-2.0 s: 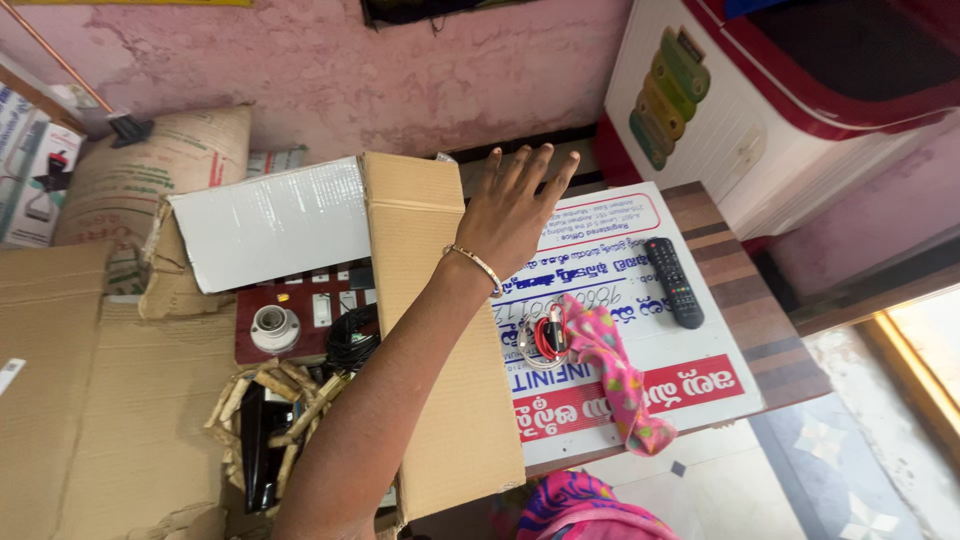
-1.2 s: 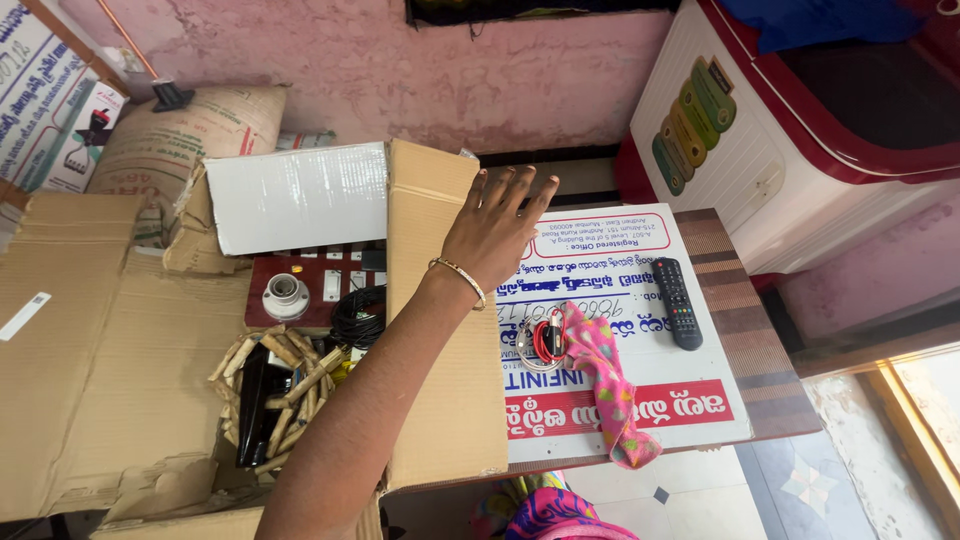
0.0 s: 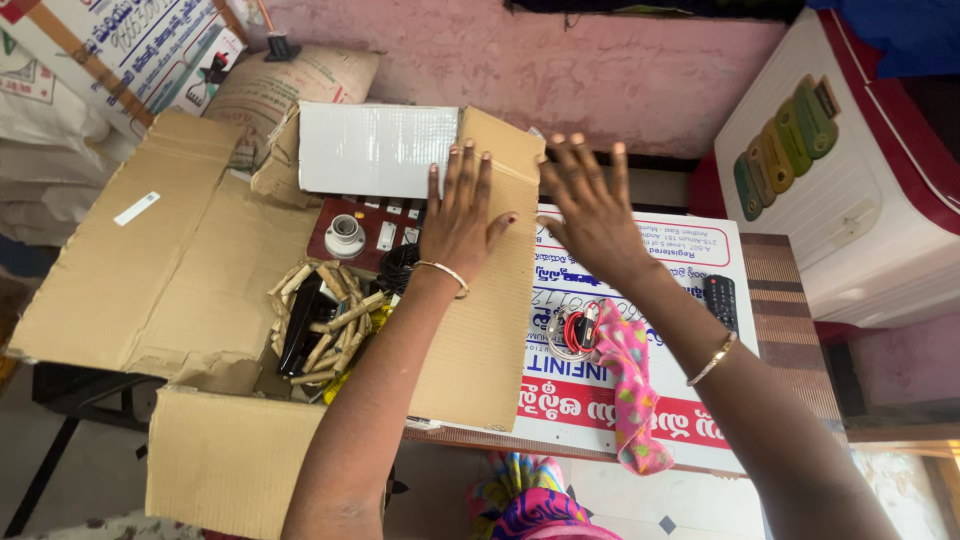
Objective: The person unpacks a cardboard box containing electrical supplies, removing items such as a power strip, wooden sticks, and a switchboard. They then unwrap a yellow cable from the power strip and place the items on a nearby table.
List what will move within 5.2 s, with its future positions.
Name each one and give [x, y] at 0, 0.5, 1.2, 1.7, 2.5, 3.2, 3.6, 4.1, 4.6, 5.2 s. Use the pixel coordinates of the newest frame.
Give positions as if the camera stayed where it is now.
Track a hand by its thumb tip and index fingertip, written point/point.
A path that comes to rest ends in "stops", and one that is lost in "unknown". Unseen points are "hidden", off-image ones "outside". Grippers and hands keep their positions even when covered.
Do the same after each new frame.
large black cable coil: [399, 267] [399, 267] [424, 269] [383, 188] [615, 241] [575, 262] [569, 272] stops
left hand: [518, 211]/[486, 149] [378, 230]/[348, 184] [400, 290]/[406, 254] [375, 216]/[361, 174] [582, 266]/[608, 217] [586, 304]/[599, 266] [432, 191]/[424, 154] [318, 295]/[294, 257] [325, 299]/[289, 263] [328, 303]/[302, 271]
right hand: [536, 222]/[541, 159] [433, 253]/[421, 214] [398, 229]/[400, 226] [394, 218]/[372, 153] [599, 269]/[622, 244] [603, 262]/[604, 239] [496, 194]/[484, 175] [359, 280]/[330, 265] [364, 308]/[364, 297] [365, 306]/[368, 298]

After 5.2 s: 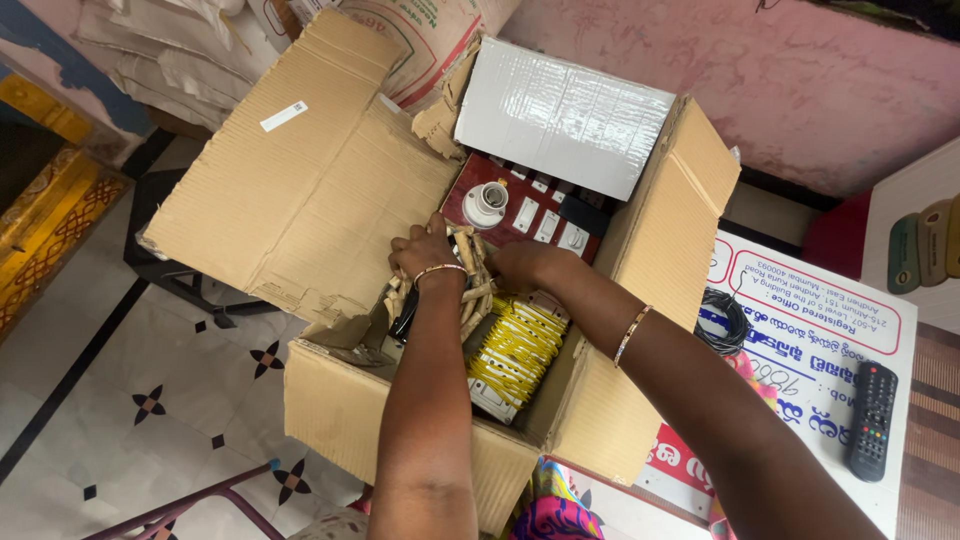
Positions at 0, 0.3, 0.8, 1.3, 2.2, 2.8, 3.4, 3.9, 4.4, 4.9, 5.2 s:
bundle of wooden sticks around a black item: [446, 282] [446, 287] [452, 290] [450, 273] [729, 191] [923, 344] [822, 364] [802, 357] [822, 355] stops
white power strip wrapped in yellow cable: [518, 351] [518, 351] [518, 351] [518, 351] [518, 351] [518, 351] [518, 351] [518, 351] [518, 351] [518, 351] [513, 326]
left hand: [448, 267]/[430, 223] [444, 273]/[425, 226] [441, 263]/[445, 220] [435, 241]/[407, 193] [730, 145]/[770, 47] [927, 296]/outside [833, 331]/[824, 289] [833, 333]/[813, 292] [957, 283]/outside [496, 161]/[488, 150] [472, 265]/[471, 238]
right hand: [496, 288]/[495, 276] [494, 257]/[492, 253] [489, 212]/[479, 200] [477, 205]/[494, 204] [781, 167]/[750, 141] outside/[934, 303] [845, 346]/[823, 340] [841, 365]/[828, 356] [899, 340]/[923, 304] [610, 223]/[589, 205] [534, 255]/[515, 251]

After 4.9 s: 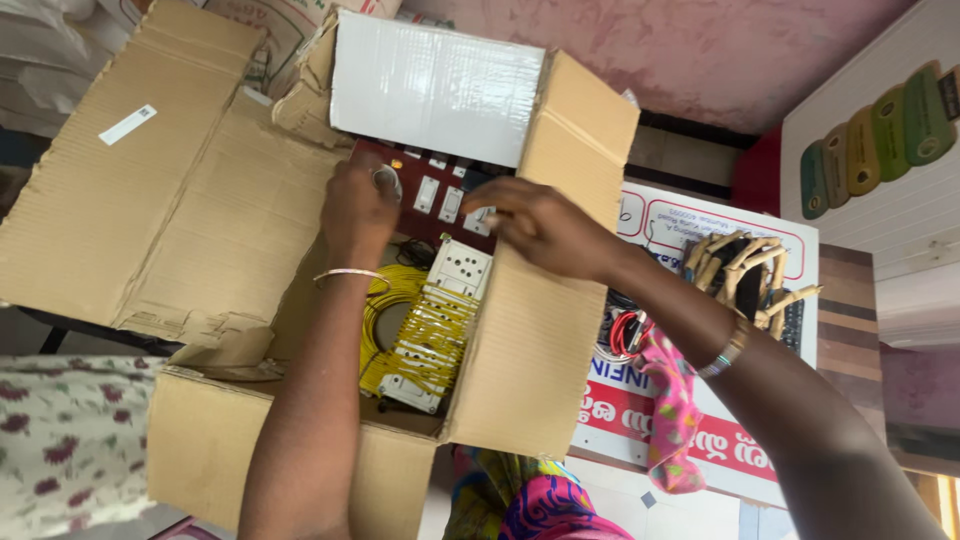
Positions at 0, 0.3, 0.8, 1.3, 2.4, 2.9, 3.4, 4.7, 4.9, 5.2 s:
white power strip wrapped in yellow cable: [438, 326] [436, 338] [449, 339] [411, 183] [743, 270] [718, 303] [668, 309] stops
red switchboard with bulb holder: [425, 195] [425, 195] [425, 195] [425, 195] [425, 195] [425, 195] [425, 195] [443, 201] stops
left hand: [386, 175]/[378, 165] [400, 280]/[397, 251] [478, 296]/[472, 281] [416, 178]/[395, 145] [687, 224]/[699, 207] [665, 244]/[672, 237] [668, 209]/[671, 204] [363, 205]/[344, 206] [377, 199]/[337, 222] [385, 184]/[341, 210]
right hand: [490, 224]/[468, 209] [446, 262]/[429, 260] [448, 244]/[446, 241] [445, 130]/[472, 92] [740, 262]/[755, 227] [744, 274]/[715, 276] [694, 273]/[702, 281] [401, 211]/[386, 175] [400, 204]/[389, 176] [401, 190]/[389, 163]

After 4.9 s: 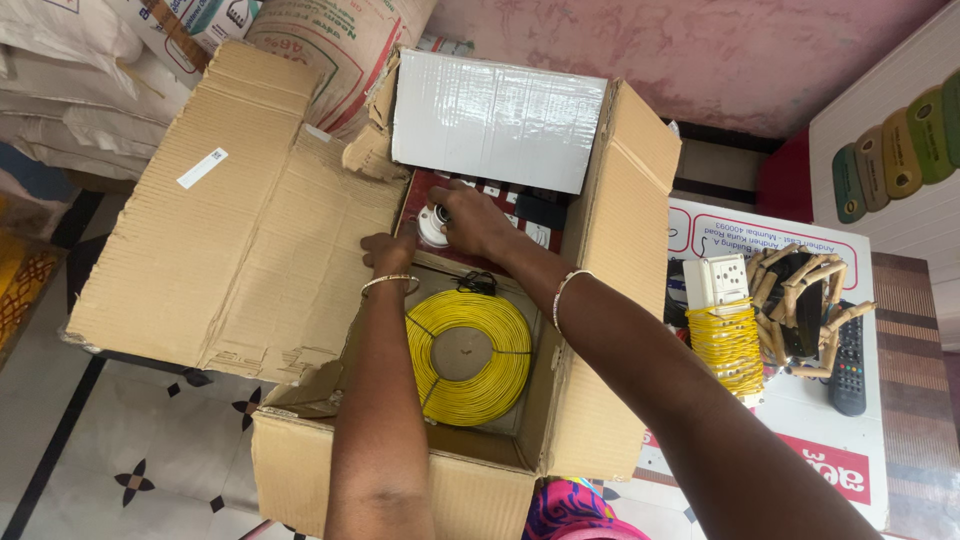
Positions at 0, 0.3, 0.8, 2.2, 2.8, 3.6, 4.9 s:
red switchboard with bulb holder: [480, 222] [478, 228] [442, 250] [916, 343] [950, 316] outside [882, 434]
black TV remote: [847, 360] [847, 360] [847, 360] [847, 360] [847, 360] outside outside
left hand: [413, 223]/[371, 246] [424, 209]/[376, 236] [389, 158]/[329, 163] outside [938, 320]/[883, 267] outside [859, 406]/[854, 380]
right hand: [446, 230]/[434, 203] [448, 217]/[436, 191] [447, 181]/[438, 152] outside/[919, 307] [878, 357]/[874, 344] [959, 423]/[955, 425] [953, 386]/outside

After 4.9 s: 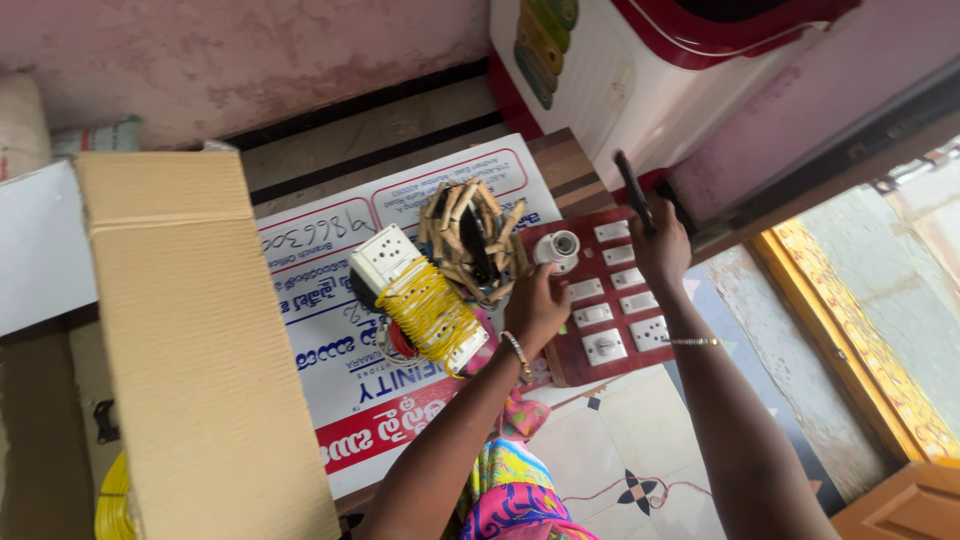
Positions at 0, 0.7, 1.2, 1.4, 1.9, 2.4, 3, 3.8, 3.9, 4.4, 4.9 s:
red switchboard with bulb holder: [605, 294] [590, 290] [588, 282] stops
black TV remote: [634, 192] [526, 183] [533, 202] stops
small black wire coil: [106, 420] [106, 420] [106, 420] [106, 420] [106, 420] [106, 420] [106, 420] [106, 420] [106, 420] [106, 420] outside
left hand: [566, 287]/[553, 267] [526, 270]/[525, 238] [303, 246]/[290, 210] [38, 375]/[16, 360] outside [88, 468]/[95, 453] [87, 468]/[97, 451] [54, 455]/[63, 447] [41, 450]/[19, 443] outside outside
right hand: [633, 218]/[649, 209] [548, 204]/[547, 175] [356, 269]/[344, 253] [178, 357]/[165, 348] [24, 399]/[44, 395] [44, 435]/[49, 411] [187, 357]/[179, 349] [131, 409]/[110, 386] [60, 432]/[54, 409] [73, 414]/[65, 414] outside

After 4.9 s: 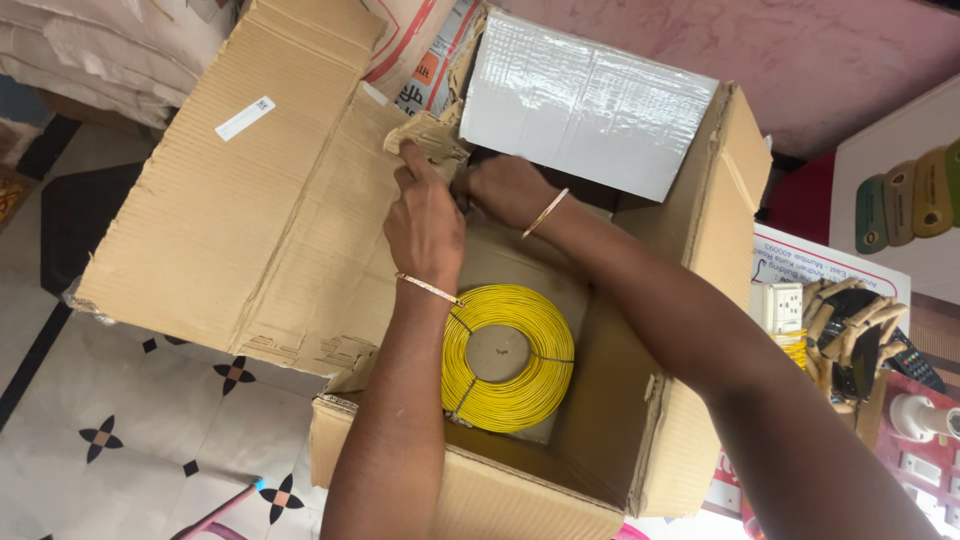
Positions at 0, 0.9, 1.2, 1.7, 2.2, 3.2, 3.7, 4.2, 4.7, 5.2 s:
white power strip wrapped in yellow cable: [783, 324] [783, 324] [783, 324] [783, 324] [776, 356] [798, 338] [753, 343] stops
small black wire coil: [462, 195] [864, 248] [806, 373] [730, 363] hidden hidden hidden [699, 331] [699, 331] hidden
small remote with black back and colored buttons: hidden [955, 245] hidden hidden hidden hidden [692, 359] stops
left hand: [442, 197]/[402, 140] [878, 269]/outside [814, 358]/[808, 345] [689, 349]/[699, 316] [693, 363]/[732, 306] [741, 339]/[754, 292] [736, 364]/[745, 322] [779, 350]/[781, 332] [761, 339]/[755, 326] [753, 347]/[756, 332]
right hand: [481, 198]/[469, 197] [898, 275]/[894, 264] [814, 383]/[814, 374] [722, 386]/[718, 375] [803, 391]/[835, 358] [821, 382]/[838, 347] [741, 384]/[800, 354] [732, 387]/[796, 352] [731, 392]/[795, 352] [737, 393]/[807, 352]

